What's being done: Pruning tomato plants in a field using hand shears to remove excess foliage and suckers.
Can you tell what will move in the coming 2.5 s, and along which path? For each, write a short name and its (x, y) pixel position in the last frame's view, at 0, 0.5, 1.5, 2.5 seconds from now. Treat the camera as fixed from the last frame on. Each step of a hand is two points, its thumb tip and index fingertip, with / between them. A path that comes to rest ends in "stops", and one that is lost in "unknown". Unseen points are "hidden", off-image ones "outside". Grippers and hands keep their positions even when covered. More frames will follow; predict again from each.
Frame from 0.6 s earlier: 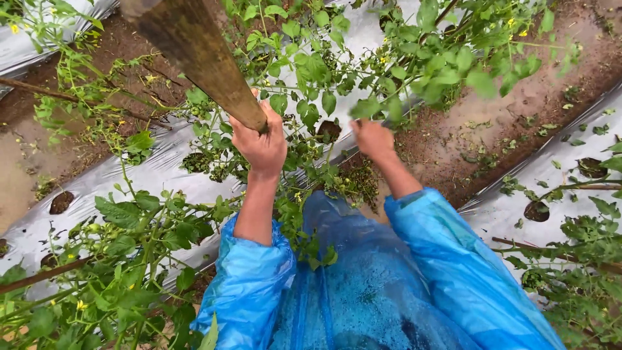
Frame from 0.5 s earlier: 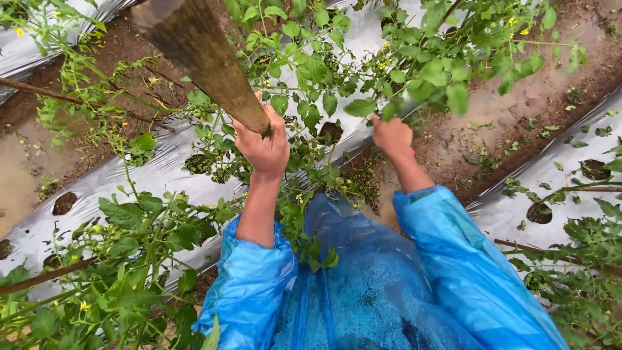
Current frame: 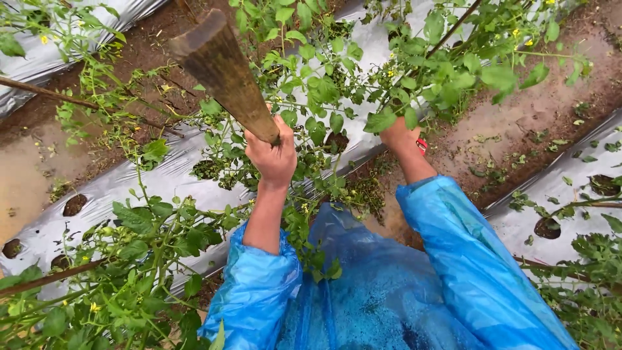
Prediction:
red-handled pruning shears: (420, 145) (418, 146) (414, 165) (318, 223)
thick wooden stake: (236, 86) (240, 89) (279, 78) (289, 99)
left hand: (277, 118)/(269, 115) (280, 124)/(274, 125) (293, 126)/(284, 116) (284, 218)/(286, 212)
right hand: (380, 128)/(389, 129) (385, 129)/(388, 132) (373, 144)/(383, 147) (310, 215)/(312, 205)

